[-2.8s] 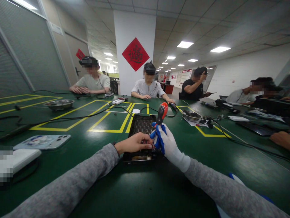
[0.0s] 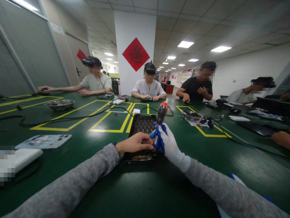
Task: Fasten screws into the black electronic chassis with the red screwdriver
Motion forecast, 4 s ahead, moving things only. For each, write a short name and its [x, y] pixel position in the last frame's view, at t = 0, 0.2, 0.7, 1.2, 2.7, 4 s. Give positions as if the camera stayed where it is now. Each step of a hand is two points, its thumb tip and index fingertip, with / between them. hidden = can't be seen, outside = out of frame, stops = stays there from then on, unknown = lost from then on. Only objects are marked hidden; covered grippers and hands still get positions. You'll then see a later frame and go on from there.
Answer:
red-handled screwdriver: [161, 117] [161, 118] [160, 118] [162, 117] [161, 117] [152, 148]
left hand: [154, 148]/[151, 148] [153, 147]/[151, 149] [153, 148]/[151, 148] [154, 148]/[151, 148] [154, 149]/[150, 149] [161, 137]/[156, 138]

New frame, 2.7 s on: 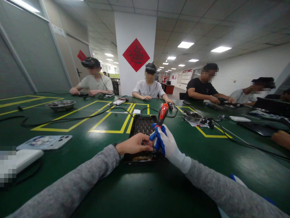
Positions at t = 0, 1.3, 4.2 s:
red-handled screwdriver: [161, 118] [153, 149] [122, 142]
black electronic chassis: [142, 134] [143, 129] [209, 145]
left hand: [154, 150]/[150, 150] [161, 137]/[156, 138] [125, 135]/[122, 143]
right hand: [159, 128]/[156, 128] [158, 131]/[157, 123] [221, 163]/[216, 159]

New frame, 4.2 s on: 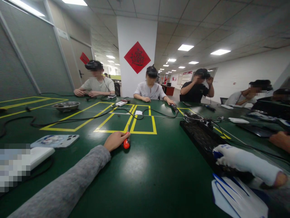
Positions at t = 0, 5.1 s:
right hand: [219, 161]/[215, 157] [218, 145]/[214, 139]

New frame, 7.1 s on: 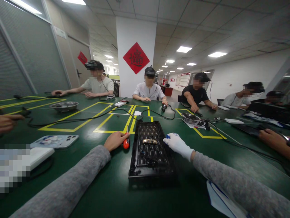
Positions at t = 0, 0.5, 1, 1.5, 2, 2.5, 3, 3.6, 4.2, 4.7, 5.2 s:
red-handled screwdriver: [126, 142] [127, 142] [126, 143] [158, 133] [172, 146] [169, 141] stops
black electronic chassis: [150, 148] [150, 148] [150, 148] [150, 148] [151, 147] [150, 146] [151, 145] [149, 140] stops
small gold circuit board: [150, 141] [150, 141] [150, 141] [150, 141] [150, 141] [150, 141] [145, 136] [145, 160] stops
left hand: [130, 134]/[124, 143] [131, 134]/[124, 143] [130, 133]/[124, 141] [150, 124]/[150, 130] [137, 135]/[139, 128] stops
right hand: [164, 139]/[168, 144] [174, 122]/[169, 129] [163, 123]/[163, 125] [155, 126]/[154, 128] [170, 144]/[171, 144] [164, 135]/[162, 129] [148, 135]/[148, 136] [149, 162]/[149, 156] [149, 160]/[148, 158] stops

